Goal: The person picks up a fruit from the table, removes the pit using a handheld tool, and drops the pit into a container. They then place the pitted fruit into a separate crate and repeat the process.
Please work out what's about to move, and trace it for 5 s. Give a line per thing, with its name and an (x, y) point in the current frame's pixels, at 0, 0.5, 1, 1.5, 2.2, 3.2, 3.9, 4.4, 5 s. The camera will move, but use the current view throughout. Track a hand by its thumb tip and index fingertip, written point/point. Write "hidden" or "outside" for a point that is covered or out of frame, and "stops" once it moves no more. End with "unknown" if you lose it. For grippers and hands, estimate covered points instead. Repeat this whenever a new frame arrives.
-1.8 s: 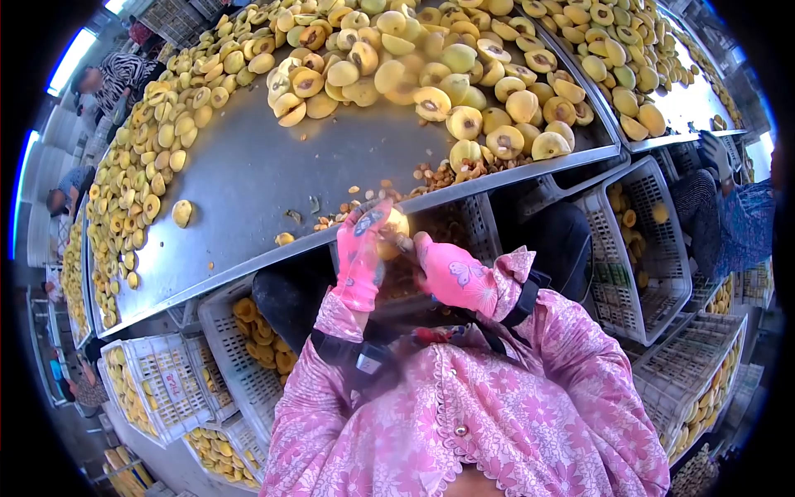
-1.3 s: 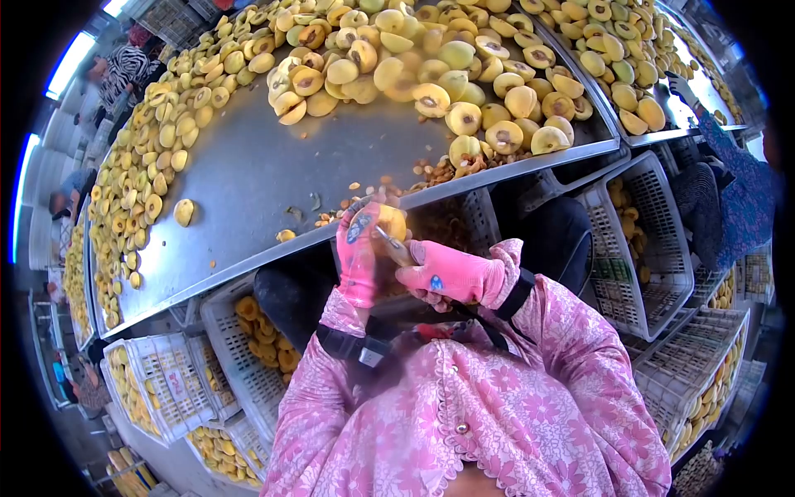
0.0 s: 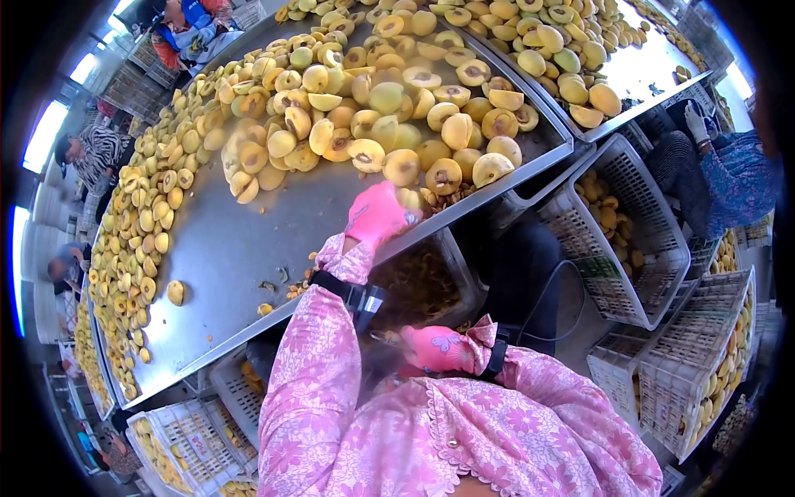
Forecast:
wooden-handled pitting tool: (389, 338) (390, 313) (356, 310) (346, 321) (355, 316) (361, 319) (355, 317) hidden hidden
yellow peach half: (406, 203) (311, 258) (318, 303) (306, 331) (319, 330) (338, 324) (337, 316) stops
left hand: (418, 210)/(398, 201) (289, 268)/(314, 226) (284, 289)/(321, 265) (277, 303)/(314, 286) (297, 298)/(326, 289) (337, 301)/(336, 295) (336, 300)/(331, 296) (332, 298)/(326, 295) (341, 300)/(333, 298)
right hand: (405, 349)/(412, 347) (396, 340)/(402, 328) (354, 342)/(356, 327) (360, 343)/(363, 323) (371, 335)/(373, 318) (369, 324)/(385, 324) (365, 321)/(374, 322) (366, 319)/(368, 311) (369, 331)/(370, 322)

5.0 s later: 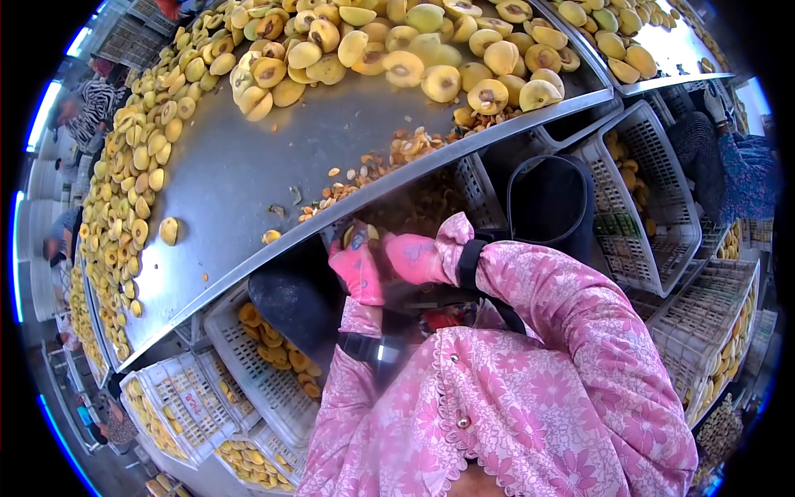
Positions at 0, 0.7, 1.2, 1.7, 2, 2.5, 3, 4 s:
wooden-handled pitting tool: hidden (398, 259) (412, 235) (392, 222) (392, 227) (419, 216) (424, 230) (432, 249)
yellow peach half: (361, 236) (383, 246) (367, 240) (390, 251) (391, 258) (335, 268) (268, 391) hidden
left hand: (364, 223)/(352, 223) (390, 231)/(388, 223) (345, 228)/(364, 216) (374, 238)/(388, 229) (376, 244)/(388, 232) (322, 266)/(327, 238) (267, 390)/(260, 386) (228, 361)/(225, 356)
right hand: (391, 263)/(391, 253) (410, 279)/(419, 280) (413, 265)/(422, 257) (392, 259)/(403, 235) (395, 261)/(400, 240) (410, 253)/(406, 234) (436, 259)/(431, 242) (437, 270)/(436, 256)

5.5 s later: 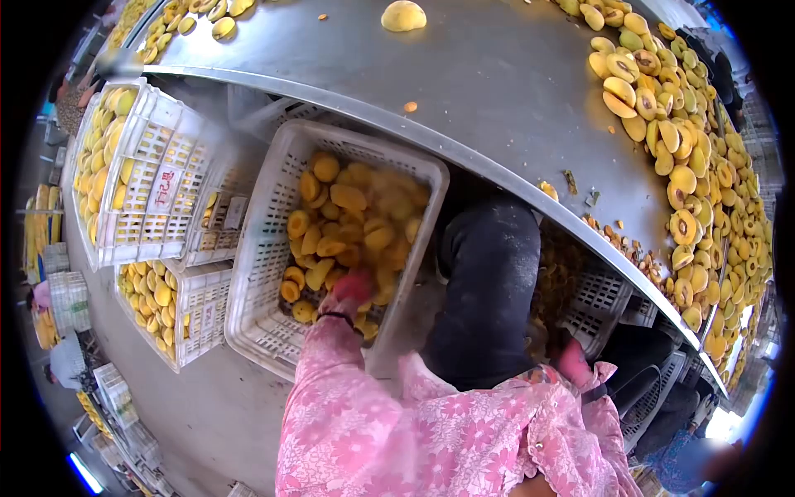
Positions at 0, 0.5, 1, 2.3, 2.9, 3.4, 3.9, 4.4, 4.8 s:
wooden-handled pitting tool: hidden (593, 337) (736, 297) (689, 186) (731, 248) (714, 303) (673, 346) (667, 340) (647, 343)
heap of peach halves: (655, 109) (655, 109) (662, 147) (619, 187) (631, 187) stops
yellow peach half: hidden hidden hidden (688, 177) (705, 196) (708, 294) (679, 326) (678, 337) (653, 331)
left hand: (361, 298)/(349, 286) (431, 163)/(421, 150) (717, 123)/(707, 103) (688, 168)/(678, 145) (710, 205)/(712, 175) (721, 278)/(712, 266) (694, 307)/(687, 295) (692, 321)/(688, 303) (669, 318)/(666, 306)
right hand: (550, 349)/(553, 338) (589, 358)/(592, 345) (731, 298)/(730, 291) (687, 211)/(688, 200) (728, 253)/(723, 243) (715, 309)/(705, 294) (663, 365)/(672, 348) (655, 358)/(665, 349) (643, 360)/(642, 357)

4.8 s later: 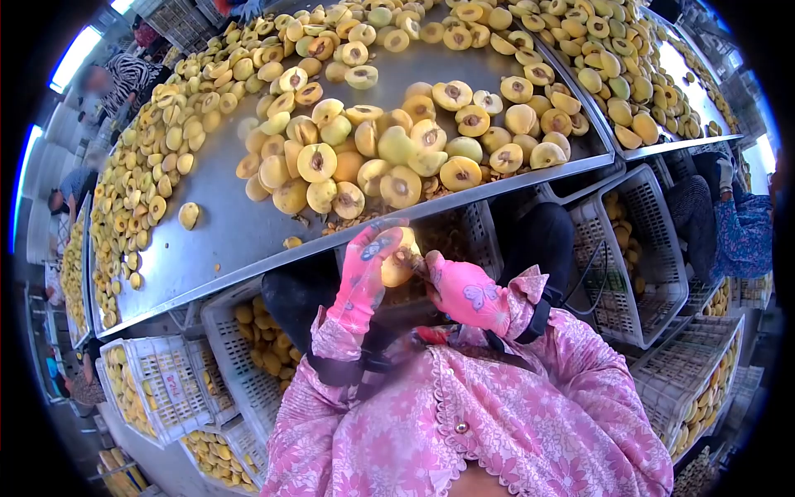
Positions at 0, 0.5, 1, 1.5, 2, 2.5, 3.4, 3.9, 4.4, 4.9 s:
wooden-handled pitting tool: (417, 266) (415, 273) (407, 281) (411, 281) (436, 268) (428, 265) (410, 266) (408, 267) (406, 283) (408, 294)
yellow peach half: (396, 257) (391, 259) (394, 260) (400, 256) (300, 274) hidden hidden hidden hidden hidden
yellow peach half: (317, 163) (317, 163) (317, 163) (317, 163) (317, 163) (320, 156) (374, 257) (389, 264) (392, 272) (395, 274)
left hand: (394, 234)/(402, 222) (400, 244)/(394, 228) (399, 247)/(399, 232) (393, 243)/(395, 224) (298, 257)/(288, 242) (324, 161)/(297, 155) (344, 235)/(369, 223) (366, 239)/(383, 232) (392, 248)/(397, 247) (399, 252)/(401, 251)
right hand: (429, 281)/(433, 277) (418, 299)/(425, 288) (409, 302)/(426, 306) (411, 303)/(414, 306) (434, 290)/(431, 286) (426, 287)/(424, 280) (412, 290)/(418, 279) (412, 293)/(418, 280) (418, 306)/(421, 296) (412, 317)/(419, 317)

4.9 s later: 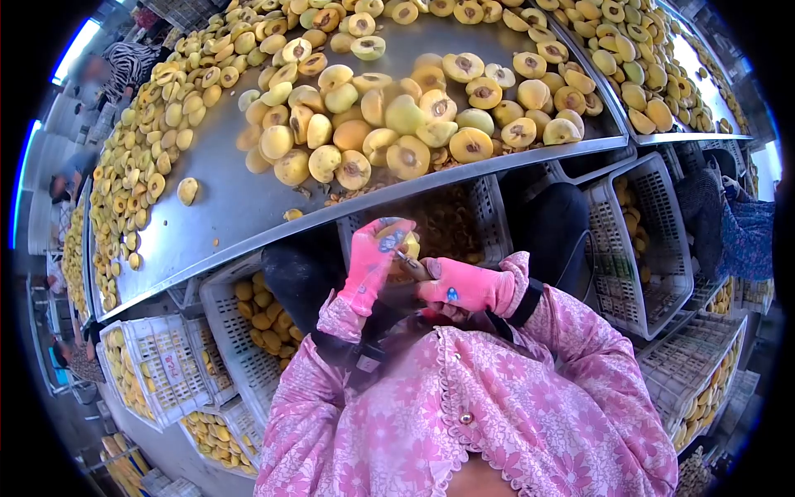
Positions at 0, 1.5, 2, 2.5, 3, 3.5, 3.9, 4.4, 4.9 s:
wooden-handled pitting tool: (415, 268) (414, 241) (412, 232) (414, 230) (405, 235) (402, 245) (397, 246) (413, 270) (418, 252)
yellow peach half: (276, 142) (314, 196) (374, 219) (388, 218) (379, 218) (380, 223) (391, 218) (231, 287) hidden
left hand: (405, 224)/(408, 224) (274, 187)/(316, 168) (346, 202)/(370, 189) (365, 200)/(375, 187) (374, 199)/(375, 191) (374, 208)/(374, 199) (366, 204)/(383, 190) (225, 244)/(213, 244) (305, 166)/(290, 153)
right hand: (418, 294)/(426, 293) (415, 266)/(418, 256) (414, 260)/(419, 239) (412, 258)/(418, 239) (408, 259)/(414, 244) (406, 264)/(411, 263) (403, 271)/(411, 278) (419, 287)/(428, 276) (423, 276)/(424, 262)

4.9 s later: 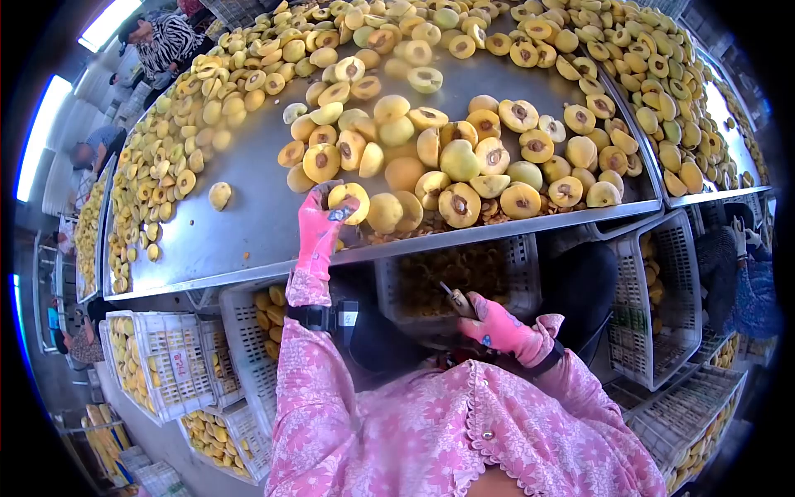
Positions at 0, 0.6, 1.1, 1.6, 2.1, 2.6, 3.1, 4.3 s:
wooden-handled pitting tool: (458, 301) (478, 269) (471, 298) (463, 303) (453, 309) (448, 310) (458, 324) (463, 292)
yellow peach half: (348, 203) (446, 279) (448, 285) (452, 291) (451, 291) (451, 295) (449, 293) hidden
yellow peach half: (384, 212) (384, 212) (384, 212) (384, 212) (384, 212) (384, 212) (384, 212) (401, 253)
left hand: (357, 202)/(342, 184) (452, 281)/(448, 251) (427, 263)/(443, 249) (435, 263)/(446, 255) (441, 266)/(447, 260) (444, 274)/(450, 271) (427, 267)/(440, 262) (368, 229)/(408, 224)
right hand: (462, 325)/(462, 311) (465, 293)/(468, 271) (469, 325)/(477, 304) (460, 328)/(470, 309) (454, 321)/(455, 316) (451, 333)/(448, 330) (455, 347)/(466, 351) (463, 321)/(470, 307)

